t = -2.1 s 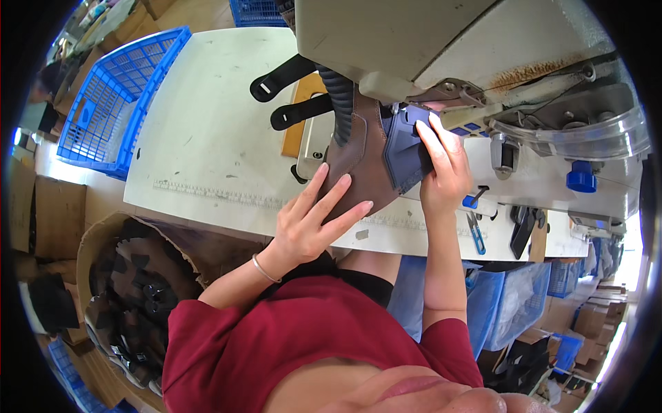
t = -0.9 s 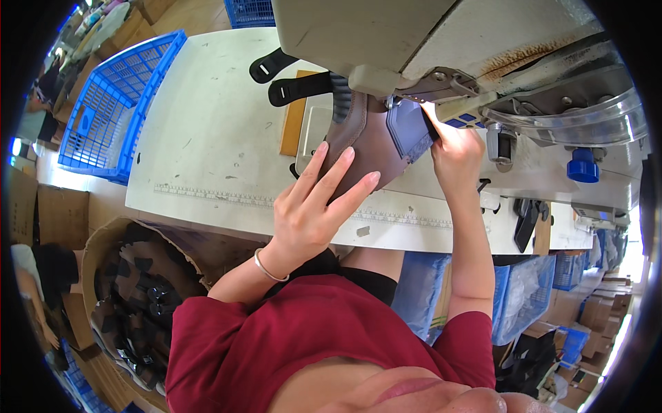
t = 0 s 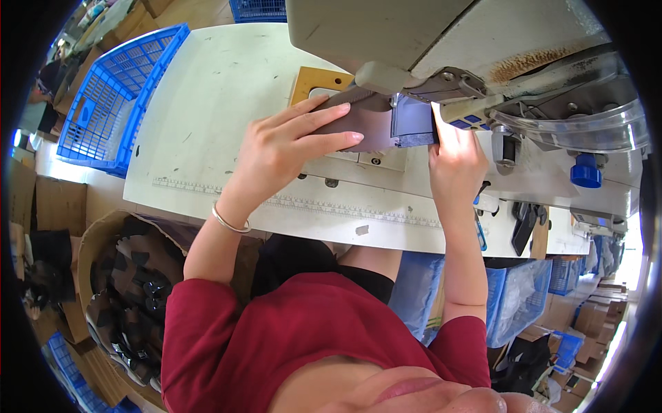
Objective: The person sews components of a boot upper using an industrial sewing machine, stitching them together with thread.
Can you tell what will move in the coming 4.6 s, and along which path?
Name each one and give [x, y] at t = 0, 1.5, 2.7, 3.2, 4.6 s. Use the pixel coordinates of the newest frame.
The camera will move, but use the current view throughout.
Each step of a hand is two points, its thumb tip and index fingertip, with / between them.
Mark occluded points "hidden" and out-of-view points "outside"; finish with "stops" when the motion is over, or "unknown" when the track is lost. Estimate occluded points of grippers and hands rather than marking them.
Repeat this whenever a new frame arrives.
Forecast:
brown and black boot upper: [374, 122] [382, 102] [290, 136] [290, 132] [312, 130]
left hand: [322, 139]/[348, 135] [338, 109]/[367, 107] [273, 175]/[310, 152] [277, 175]/[314, 153] [269, 150]/[324, 108]
right hand: [439, 144]/[432, 107] [428, 145]/[437, 116] [357, 173]/[346, 157] [360, 171]/[350, 157] [372, 193]/[356, 189]

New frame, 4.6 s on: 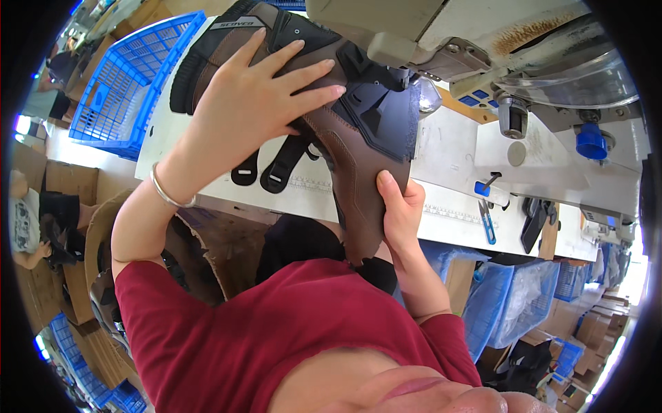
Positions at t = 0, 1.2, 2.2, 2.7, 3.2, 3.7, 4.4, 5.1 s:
brown and black boot upper: [326, 108] [351, 95] [312, 159] [308, 148] [299, 145] [268, 153] [294, 198] [280, 220]
blue-handled thread snips: [487, 223] [487, 223] [487, 223] [475, 216] [405, 143] [473, 201] [486, 212] [486, 212]
left hand: [283, 127]/[338, 87] [297, 76]/[309, 42] [268, 188]/[268, 141] [276, 175]/[287, 138] [274, 162]/[290, 132] [208, 210]/[217, 172] [263, 218]/[268, 204] [249, 143]/[246, 126]
right hand: [383, 174]/[368, 169] [391, 172]/[389, 160] [393, 198]/[398, 176] [483, 208]/[478, 203] [406, 143]/[407, 139] [475, 206]/[481, 194] [340, 205]/[337, 196] [305, 231]/[329, 224]

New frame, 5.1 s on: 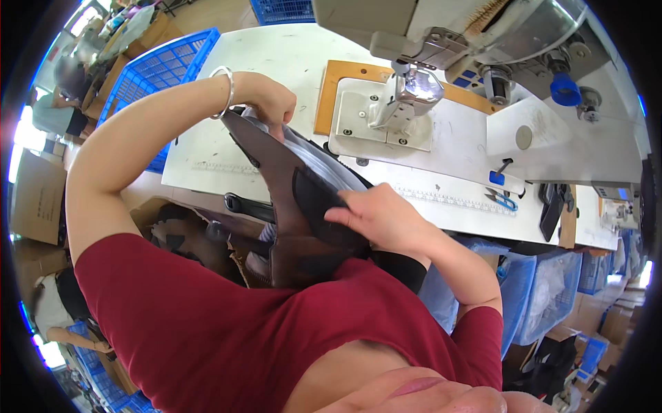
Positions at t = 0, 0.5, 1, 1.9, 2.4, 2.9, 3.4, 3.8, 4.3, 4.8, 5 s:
brown and black boot upper: [305, 212] [316, 141] [318, 135] [324, 134] [326, 108] [339, 77] [346, 74] [307, 72] [267, 173] [285, 207] [289, 211]
blue-handled thread snips: [502, 199] [502, 199] [502, 199] [502, 199] [502, 199] [502, 199] [499, 202] [500, 201] [448, 190] [329, 203] [323, 206]
left hand: [273, 144]/[269, 129] [321, 218]/[335, 180] [304, 177]/[332, 156] [320, 180]/[336, 162] [316, 144]/[340, 127] [316, 96]/[338, 71] [321, 82]/[345, 57] [286, 97]/[293, 62] [213, 192]/[222, 191] [239, 237]/[240, 224] [241, 243]/[244, 225]
right hand: [329, 218]/[351, 212] [405, 121]/[390, 120] [398, 116]/[388, 124] [392, 185]/[388, 180] [406, 137]/[397, 137] [418, 164]/[415, 150] [502, 200]/[500, 193] [505, 210]/[507, 201] [447, 203]/[453, 183] [338, 211]/[342, 193] [333, 212]/[335, 197]

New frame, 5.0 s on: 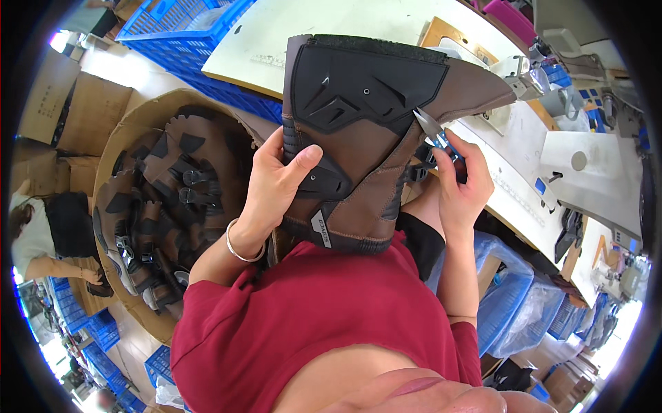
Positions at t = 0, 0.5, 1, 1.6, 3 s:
brown and black boot upper: [360, 136] [362, 140] [368, 141] [194, 153] [207, 257]
blue-handled thread snips: [438, 135] [446, 142] [454, 154] [507, 168] hidden
left hand: [322, 145]/[316, 131] [325, 148]/[321, 132] [330, 154]/[324, 135] [150, 202]/[160, 192] [316, 324]/[317, 330]
right hand: [434, 148]/[447, 132] [439, 155]/[452, 139] [447, 162]/[461, 148] [511, 166]/[518, 152] [359, 303]/[350, 298]

